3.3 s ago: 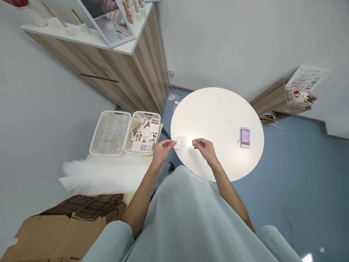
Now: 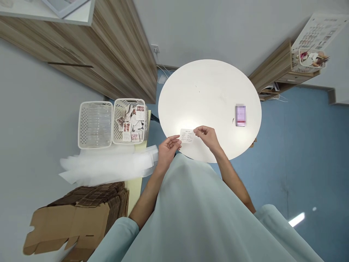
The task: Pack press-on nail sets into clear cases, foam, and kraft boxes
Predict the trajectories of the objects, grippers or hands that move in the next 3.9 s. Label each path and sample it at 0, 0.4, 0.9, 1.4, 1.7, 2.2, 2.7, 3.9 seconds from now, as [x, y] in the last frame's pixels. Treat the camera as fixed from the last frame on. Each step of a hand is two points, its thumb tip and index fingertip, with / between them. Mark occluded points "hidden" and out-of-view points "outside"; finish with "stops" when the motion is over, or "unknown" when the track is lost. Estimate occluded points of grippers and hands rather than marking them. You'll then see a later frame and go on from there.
left hand: [182, 141]/[180, 136] [181, 134]/[182, 139] [183, 132]/[183, 128] [183, 131]/[183, 129] [186, 134]/[186, 132] [187, 136]/[184, 132] [186, 133]/[183, 129] [181, 139]/[178, 134]
right hand: [194, 130]/[194, 133] [194, 130]/[194, 134] [195, 141]/[196, 141] [196, 143]/[199, 139] [196, 134]/[196, 138] [191, 140]/[193, 142] [196, 135]/[198, 139] [185, 145]/[180, 130]

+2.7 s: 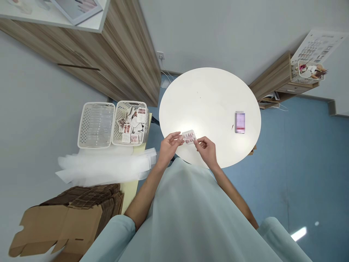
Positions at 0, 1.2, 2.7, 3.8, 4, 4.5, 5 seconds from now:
white card of pink press-on nails: [189, 137] [181, 143] hidden hidden hidden hidden [182, 142]
clear hinged plastic case: hidden hidden hidden [92, 126] [89, 132] [158, 138] [190, 138]
left hand: [185, 137]/[182, 134] [179, 143]/[177, 138] [99, 134]/[92, 130] [103, 124]/[92, 122] [100, 130]/[87, 127] [157, 145]/[151, 133] [190, 146]/[186, 132]
right hand: [194, 140]/[196, 144] [183, 150]/[179, 134] [145, 141]/[143, 125] [146, 142]/[145, 127] [146, 143]/[145, 128] [168, 144]/[166, 131] [196, 143]/[194, 139]

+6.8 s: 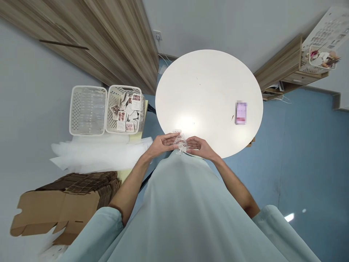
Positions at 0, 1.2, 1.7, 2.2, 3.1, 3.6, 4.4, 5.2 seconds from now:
white card of pink press-on nails: hidden [178, 134] [180, 134] [190, 129] [189, 139] [189, 143] [185, 135] [183, 132]
clear hinged plastic case: [181, 143] [152, 139] [154, 137] [179, 131] [189, 132] [189, 134] [185, 135] [183, 132]
left hand: [179, 147]/[181, 134] [147, 141]/[145, 134] [149, 140]/[147, 133] [174, 134]/[173, 125] [186, 136]/[184, 126] [184, 137]/[183, 128] [177, 129]/[181, 126] [178, 135]/[176, 130]
right hand: [187, 151]/[186, 142] [177, 136]/[179, 129] [181, 135]/[182, 132] [191, 132]/[192, 126] [193, 139]/[189, 135] [199, 124]/[199, 121] [191, 141]/[191, 138] [187, 136]/[188, 141]

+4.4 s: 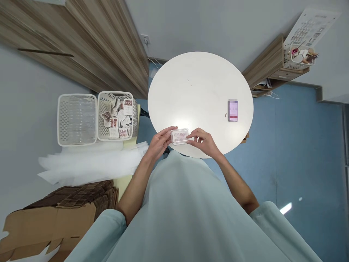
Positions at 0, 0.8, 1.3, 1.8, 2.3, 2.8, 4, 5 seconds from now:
white card of pink press-on nails: [180, 137] [178, 133] [169, 132] stops
clear hinged plastic case: [180, 136] [178, 133] [169, 132] stops
left hand: [171, 131]/[176, 127] [174, 137]/[171, 132] [166, 136]/[164, 134] [163, 136]/[162, 133] [161, 143]/[161, 142] [148, 163]/[149, 157] [90, 173]/[94, 169] [101, 175]/[106, 173]
right hand: [187, 141]/[186, 138] [182, 138]/[184, 142] [173, 136]/[173, 141] [174, 136]/[176, 141] [182, 138]/[181, 139] [178, 150]/[175, 150] [122, 177]/[126, 176] [111, 177]/[120, 176]

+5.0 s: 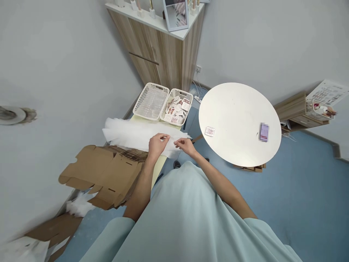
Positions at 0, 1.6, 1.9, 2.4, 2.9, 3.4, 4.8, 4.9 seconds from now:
white foam wrap sheet: [170, 144] [235, 128] [243, 131] [238, 135] [237, 135] [232, 136] [232, 131] [231, 131]
left hand: [169, 136]/[170, 137] [246, 126]/[245, 126] [244, 126]/[244, 126] [233, 138]/[235, 138] [231, 140]/[233, 139] [210, 135]/[212, 129] [230, 137]/[228, 139] [227, 138]/[226, 139]

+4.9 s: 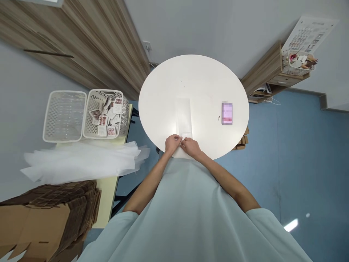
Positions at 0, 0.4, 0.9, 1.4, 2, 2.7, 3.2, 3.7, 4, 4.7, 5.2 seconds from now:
white foam wrap sheet: [184, 127] [184, 128] [184, 126] [186, 132] [185, 128] [184, 124] [183, 130] [183, 130] [182, 129] [183, 136] [182, 133]
left hand: [181, 137]/[181, 139] [179, 138]/[179, 139] [184, 140]/[186, 134] [183, 149]/[189, 139] [182, 138]/[182, 136] [180, 131]/[179, 124] [185, 143]/[184, 135] [181, 138]/[179, 141] [181, 134]/[178, 138] [184, 146]/[184, 137] [181, 136]/[178, 137]
right hand: [181, 145]/[182, 147] [191, 139]/[192, 139] [190, 138]/[191, 142] [195, 140]/[193, 139] [192, 136]/[190, 135] [190, 130]/[189, 126] [187, 146]/[185, 136] [190, 138]/[189, 137] [190, 134]/[189, 132] [187, 147]/[184, 138] [188, 135]/[187, 132]

